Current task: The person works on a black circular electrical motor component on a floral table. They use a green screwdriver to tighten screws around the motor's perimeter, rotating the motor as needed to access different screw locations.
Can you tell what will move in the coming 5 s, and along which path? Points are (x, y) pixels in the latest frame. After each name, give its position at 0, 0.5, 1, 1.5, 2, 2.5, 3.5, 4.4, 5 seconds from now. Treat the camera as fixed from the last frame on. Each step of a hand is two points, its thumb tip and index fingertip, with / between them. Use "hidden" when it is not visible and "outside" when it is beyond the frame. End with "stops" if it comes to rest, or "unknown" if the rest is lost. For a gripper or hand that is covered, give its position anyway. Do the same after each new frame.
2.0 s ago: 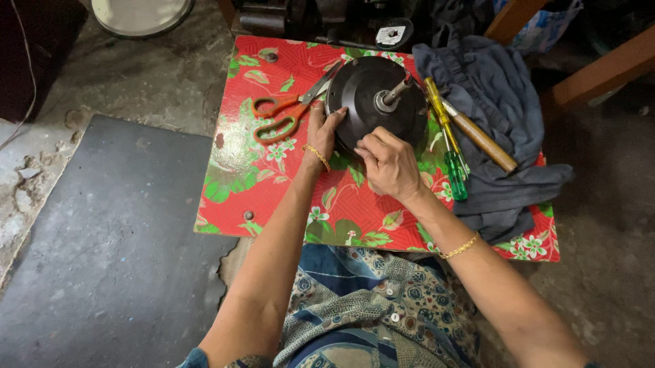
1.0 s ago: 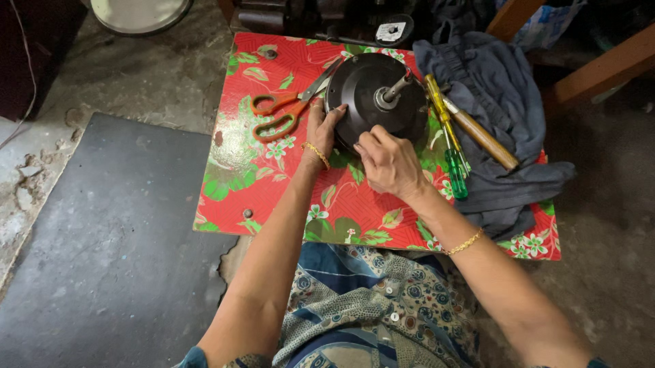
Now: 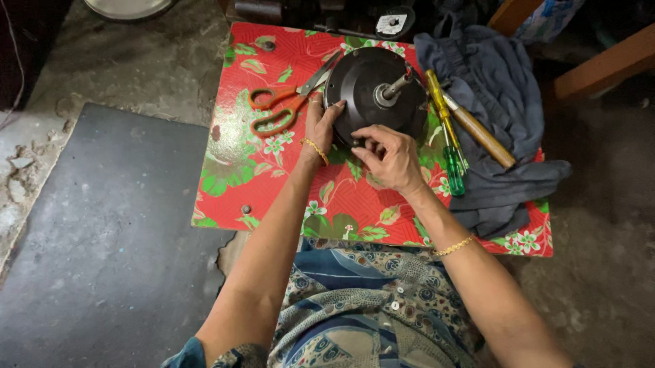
left hand: (338, 105)/(337, 93) (339, 104)/(336, 93) (338, 104)/(335, 95) (341, 109)/(319, 88) (369, 145)/(358, 121) (362, 140)/(354, 133) (354, 134)/(350, 129) (355, 131)/(352, 124) (331, 83)/(322, 68)
right hand: (354, 150)/(356, 135) (349, 148)/(363, 137) (346, 147)/(362, 141) (350, 146)/(365, 144) (422, 95)/(431, 82) (417, 95)/(427, 86) (415, 96)/(424, 87) (418, 97)/(425, 88) (416, 101)/(427, 80)

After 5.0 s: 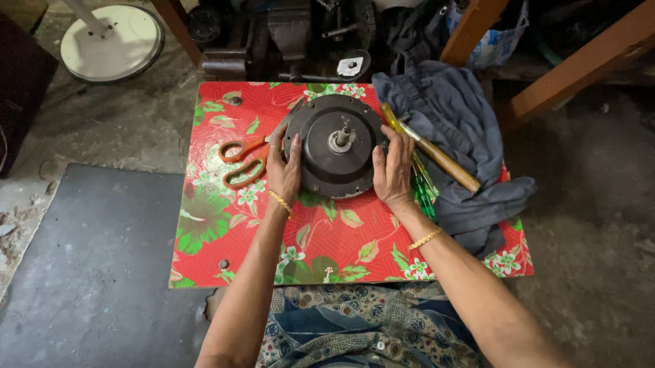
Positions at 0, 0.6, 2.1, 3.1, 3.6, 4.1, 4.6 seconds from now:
black round motor with shaft: (336, 146) (329, 153) (331, 156) (330, 152) (331, 160) stops
left hand: (297, 138)/(288, 124) (287, 133)/(287, 117) (283, 140)/(274, 121) (304, 111)/(296, 133) (302, 122)/(297, 128) (298, 122)/(297, 122) (298, 128)/(297, 127)
right hand: (376, 148)/(384, 127) (381, 138)/(382, 153) (373, 142)/(378, 156) (351, 107)/(360, 122) (349, 114)/(366, 134) (345, 112)/(360, 134) (397, 158)/(408, 157)

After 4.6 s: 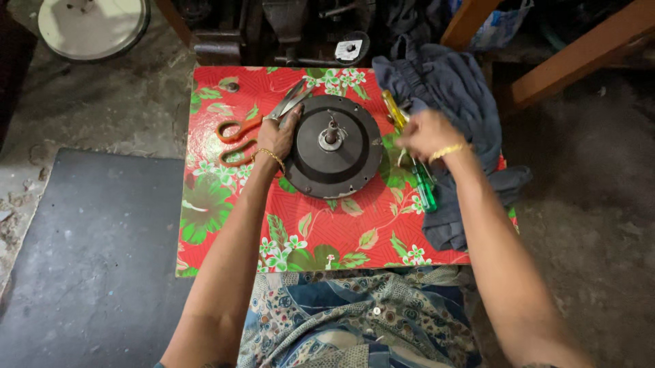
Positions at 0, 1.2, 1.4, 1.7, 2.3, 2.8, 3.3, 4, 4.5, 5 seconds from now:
green-handled screwdriver: (421, 180) (419, 133) (419, 118) (423, 105) (423, 110) (421, 115) stops
left hand: (297, 109)/(295, 108) (290, 126)/(291, 120) stops
right hand: (397, 141)/(408, 140) (417, 140)/(426, 123) (426, 112)/(436, 95) (434, 83)/(444, 62) (429, 91)/(439, 71) (432, 102)/(437, 83) (435, 105)/(440, 88) (437, 107)/(441, 87) (435, 108)/(441, 90) (433, 101)/(437, 93)

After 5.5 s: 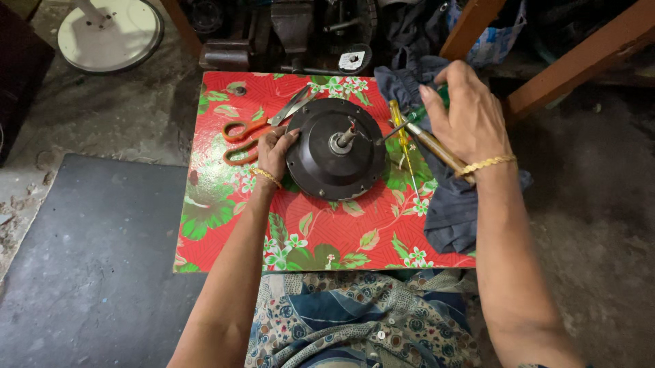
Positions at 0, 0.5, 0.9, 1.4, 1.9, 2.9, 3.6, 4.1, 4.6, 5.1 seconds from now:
green-handled screwdriver: (416, 114) (412, 114) (338, 72) (313, 83) (317, 80) (317, 81) (318, 82) (314, 82) (316, 81) (327, 73)
right hand: (424, 92)/(445, 80) (416, 91)/(438, 86) (354, 57)/(363, 43) (303, 62)/(329, 53) (307, 58)/(335, 52) (309, 59)/(337, 53) (307, 59)/(336, 55) (316, 60)/(330, 45) (312, 67)/(327, 53) (316, 44)/(365, 42)

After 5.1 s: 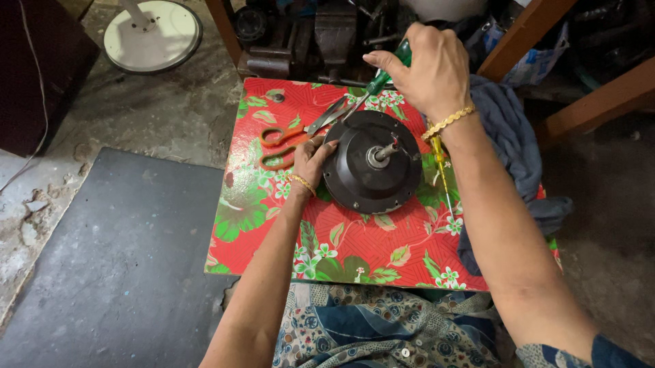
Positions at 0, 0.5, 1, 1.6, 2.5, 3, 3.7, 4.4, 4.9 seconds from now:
green-handled screwdriver: (376, 85) (370, 87) (376, 86) (375, 88) (372, 94) stops
right hand: (368, 55)/(416, 56) (373, 65)/(386, 50) (376, 54)/(410, 55) (371, 60)/(396, 62) (366, 71)/(391, 67) (366, 70)/(391, 68) (357, 80)/(384, 69) (362, 76)/(385, 69) (362, 70)/(383, 71)

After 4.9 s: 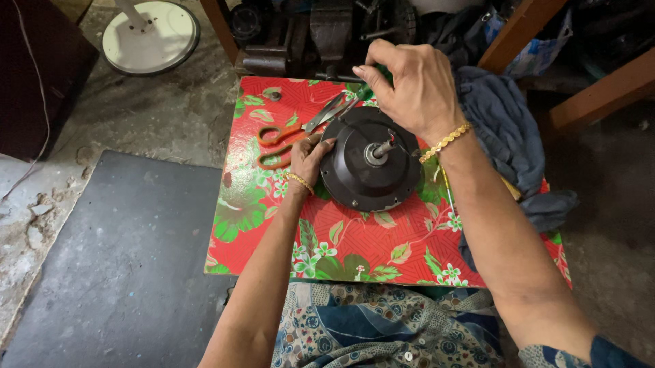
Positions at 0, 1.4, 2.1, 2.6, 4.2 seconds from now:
green-handled screwdriver: (364, 93) (365, 88) (364, 88) (369, 85) (361, 80)
right hand: (356, 67)/(377, 67) (355, 62)/(385, 56) (353, 58)/(383, 53) (362, 54)/(384, 48) (358, 57)/(375, 35)

